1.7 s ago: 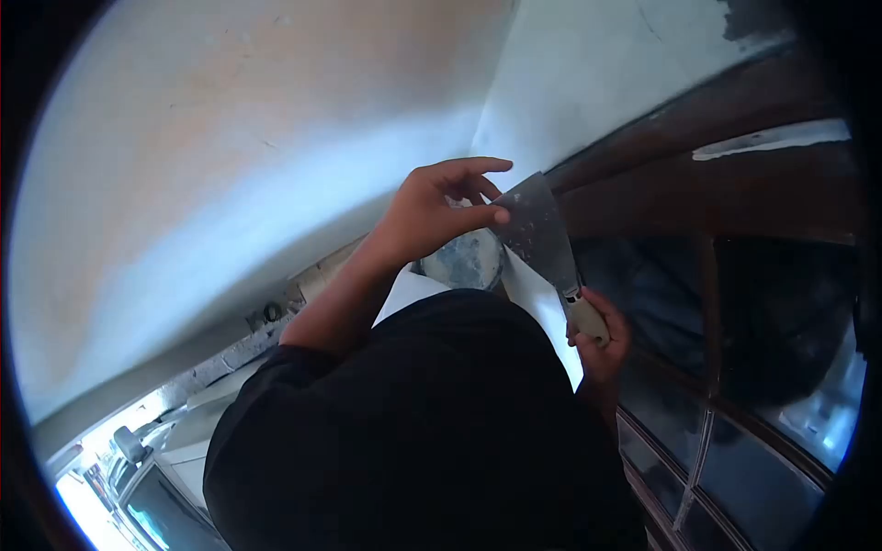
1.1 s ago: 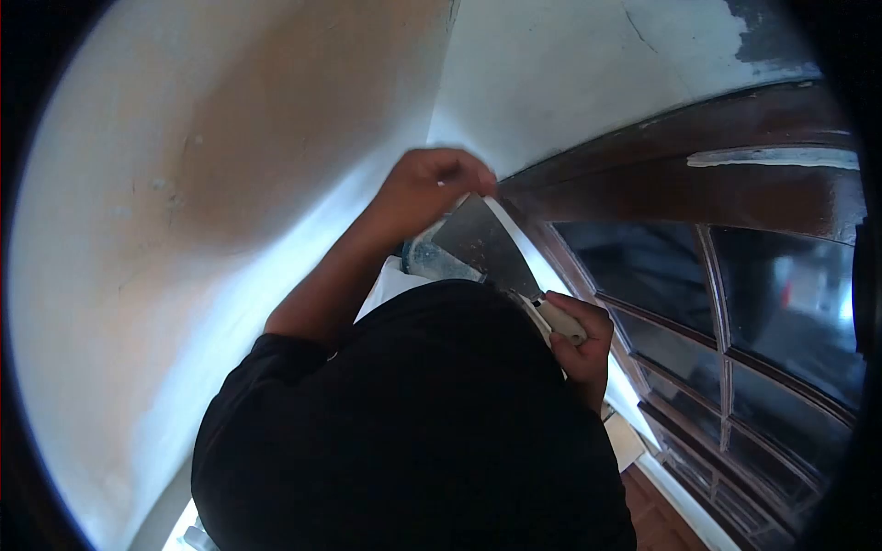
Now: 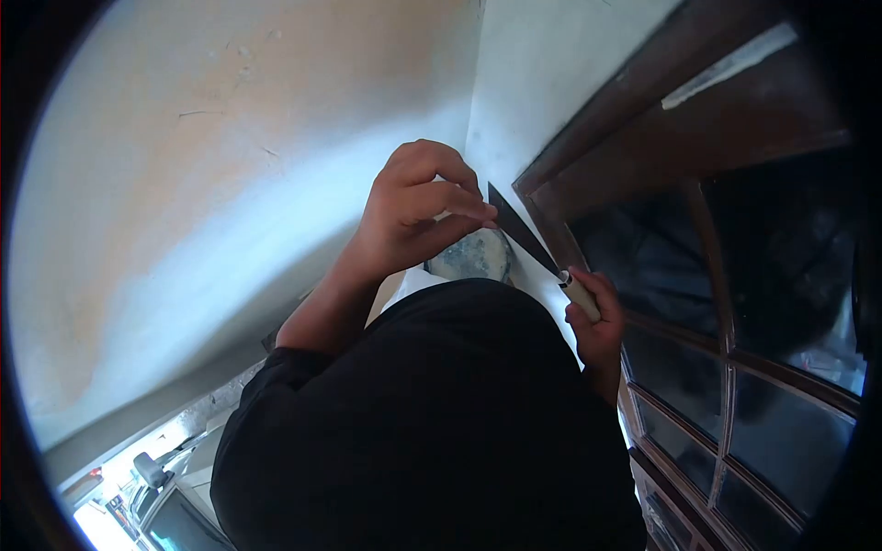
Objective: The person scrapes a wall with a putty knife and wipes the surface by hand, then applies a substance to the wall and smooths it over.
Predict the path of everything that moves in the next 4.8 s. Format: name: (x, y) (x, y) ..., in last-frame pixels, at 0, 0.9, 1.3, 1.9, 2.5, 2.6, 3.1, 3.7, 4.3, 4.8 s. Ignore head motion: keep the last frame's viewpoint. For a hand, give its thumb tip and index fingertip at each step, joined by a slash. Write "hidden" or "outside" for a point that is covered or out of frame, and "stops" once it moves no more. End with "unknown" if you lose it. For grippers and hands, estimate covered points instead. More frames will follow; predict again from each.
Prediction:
putty knife with cream handle: (543, 256) (554, 237) (644, 77) outside outside outside outside outside outside outside
left hand: (485, 222)/(485, 212) (514, 152)/(501, 174) outside outside outside outside outside outside outside outside
right hand: (563, 306)/(572, 273) (566, 296)/(573, 272) (634, 212)/(673, 158) outside outside outside (482, 17)/outside (483, 12)/outside (480, 8)/outside outside

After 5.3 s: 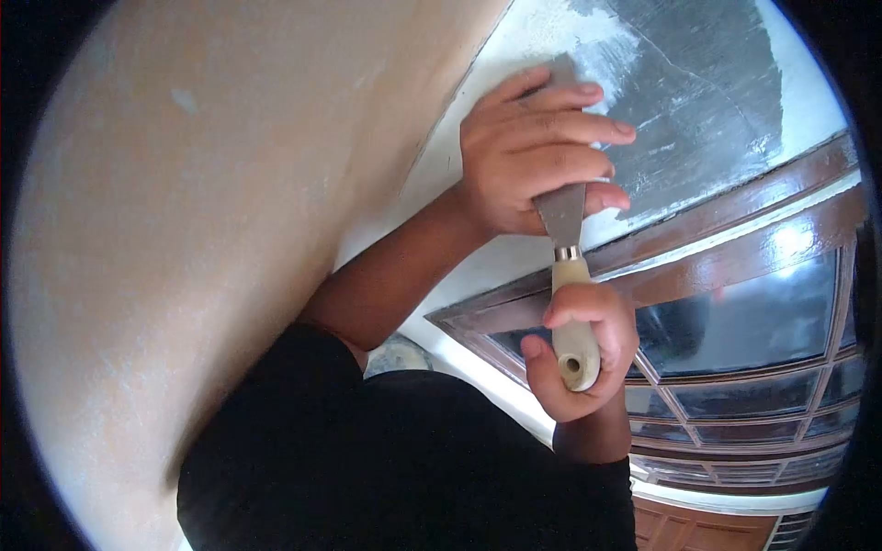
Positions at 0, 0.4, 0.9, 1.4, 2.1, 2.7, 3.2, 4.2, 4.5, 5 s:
putty knife with cream handle: (564, 225) (568, 229) (566, 228) (565, 222) (578, 241) (575, 255) (581, 255) (576, 246) (573, 259) (578, 265)
left hand: (621, 213)/(602, 166) (621, 210)/(608, 169) (621, 220)/(606, 170) (621, 216)/(607, 171) (627, 243)/(621, 195) (627, 261)/(617, 217) (628, 262)/(620, 217) (627, 248)/(616, 205) (627, 262)/(616, 219) (624, 268)/(617, 224)
right hand: (528, 333)/(547, 321) (527, 334)/(550, 321) (522, 337)/(548, 323) (522, 337)/(548, 323) (530, 359)/(553, 341) (519, 369)/(544, 351) (527, 361)/(558, 345) (526, 357)/(556, 341) (511, 373)/(542, 352) (521, 373)/(549, 353)

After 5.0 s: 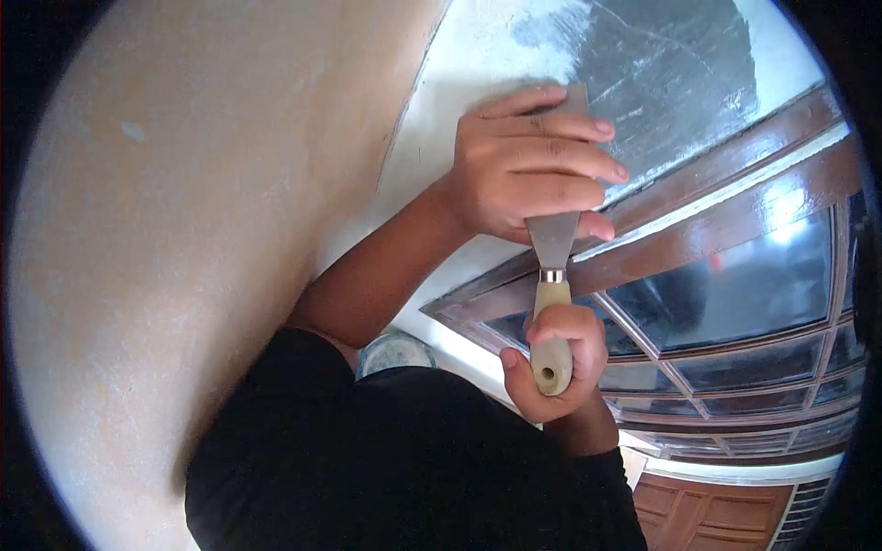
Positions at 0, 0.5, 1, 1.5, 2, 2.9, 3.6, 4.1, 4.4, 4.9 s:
putty knife with cream handle: (553, 242) (548, 229) (545, 234) (543, 220) (547, 244) (566, 254) (561, 246) (510, 346) (514, 359) (508, 352)
left hand: (603, 241)/(589, 197) (610, 215)/(584, 184) (601, 203)/(561, 191) (594, 197)/(554, 173) (586, 234)/(573, 191) (594, 225)/(583, 185) (587, 202)/(575, 173) (523, 322)/(521, 318) (494, 367)/(524, 307) (580, 218)/(554, 86)
right hand: (506, 356)/(530, 334) (510, 347)/(536, 328) (517, 349)/(540, 326) (524, 349)/(541, 322) (512, 364)/(535, 343) (528, 376)/(557, 352) (529, 363)/(552, 337) (510, 409)/(509, 377) (537, 390)/(530, 365) (537, 392)/(533, 371)

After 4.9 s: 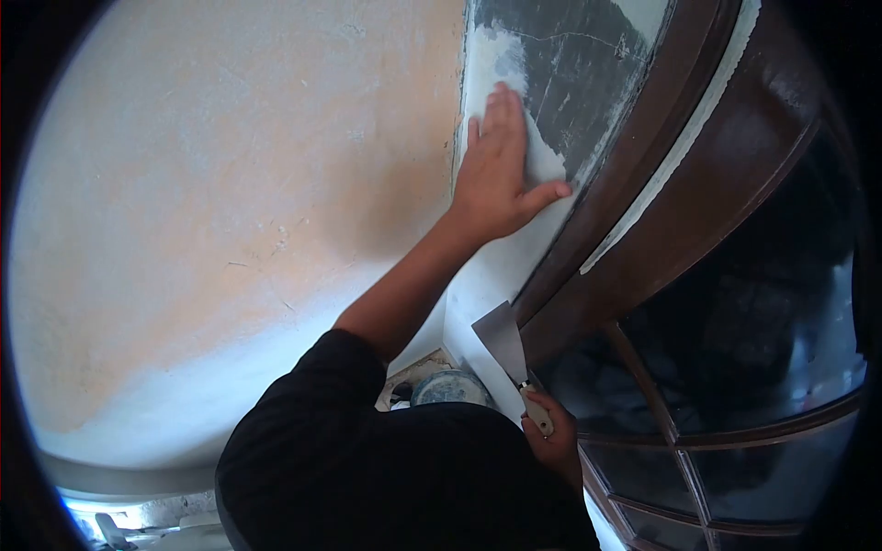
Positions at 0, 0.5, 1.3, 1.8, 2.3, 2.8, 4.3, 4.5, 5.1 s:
putty knife with cream handle: (513, 362) (522, 385) (544, 422) (521, 431) (515, 403) (514, 405) (562, 359) (565, 310) (528, 186)
left hand: (575, 217)/(526, 99) (534, 144)/(478, 67) (481, 387)/(484, 338) (489, 406)/(475, 391) (528, 310)/(539, 222) (560, 283)/(552, 178) (458, 355)/(486, 321) (480, 294)/(492, 238) (525, 169)/(529, 144)
right hand: (525, 418)/(529, 393) (514, 441)/(529, 418) (562, 463)/(565, 442) (554, 464)/(552, 438) (527, 450)/(537, 428) (530, 441)/(538, 427) (578, 435)/(605, 407) (561, 409)/(604, 377) (492, 286)/(562, 256)

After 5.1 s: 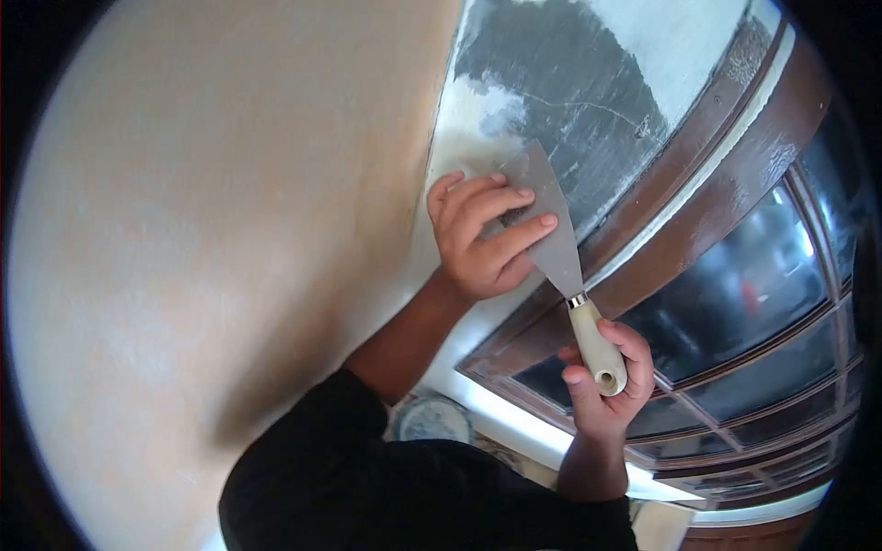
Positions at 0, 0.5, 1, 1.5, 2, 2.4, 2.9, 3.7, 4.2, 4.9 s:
putty knife with cream handle: (565, 270) (550, 268) (557, 266) (550, 272) (541, 264) (544, 269) (541, 272) (545, 277) stops
left hand: (537, 242)/(554, 225) (551, 247)/(552, 208) (548, 239)/(551, 199) (544, 239)/(551, 196) (540, 235)/(534, 183) (543, 241)/(540, 191) (543, 246)/(539, 195) (542, 245)/(544, 198) (545, 245)/(543, 200) (540, 250)/(539, 204)
right hand: (577, 375)/(612, 326) (530, 353)/(570, 304) (561, 332)/(577, 293) (556, 341)/(569, 302) (541, 335)/(556, 295) (546, 338)/(559, 297) (540, 337)/(552, 299) (538, 343)/(554, 306) (540, 339)/(556, 305) (533, 336)/(549, 301)

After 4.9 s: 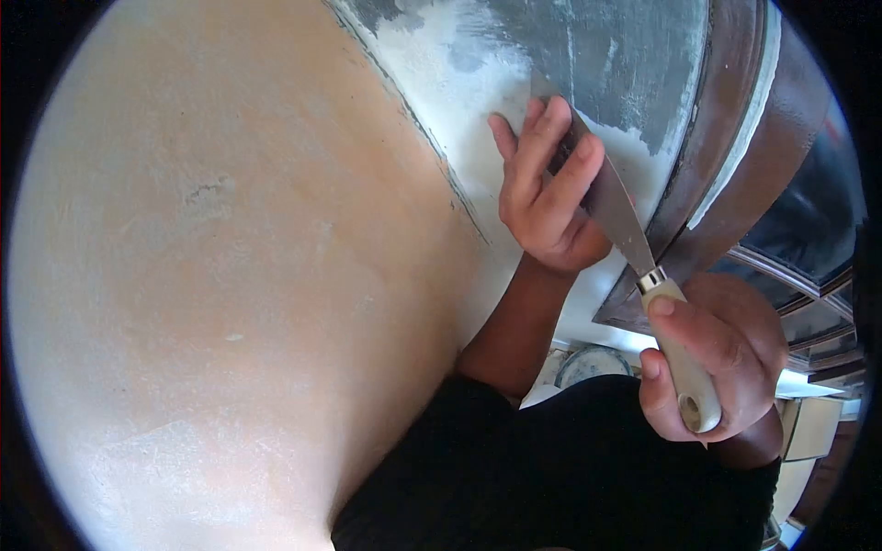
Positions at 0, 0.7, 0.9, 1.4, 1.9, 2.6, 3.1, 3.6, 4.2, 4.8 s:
putty knife with cream handle: (638, 253) (627, 237) (619, 234) (620, 233) (614, 235) (610, 227) (612, 226) (607, 235) (610, 220) (625, 239)
left hand: (624, 191)/(588, 130) (590, 177)/(581, 127) (610, 184)/(555, 112) (579, 174)/(572, 116) (575, 173)/(566, 116) (559, 176)/(551, 101) (565, 182)/(552, 109) (561, 175)/(553, 109) (566, 167)/(559, 106) (612, 176)/(564, 100)
right hand: (648, 347)/(657, 299) (651, 339)/(660, 288) (645, 343)/(652, 294) (647, 346)/(648, 296) (634, 348)/(642, 295) (638, 333)/(642, 282) (636, 339)/(640, 292) (628, 350)/(635, 296) (637, 330)/(648, 273) (641, 348)/(651, 292)

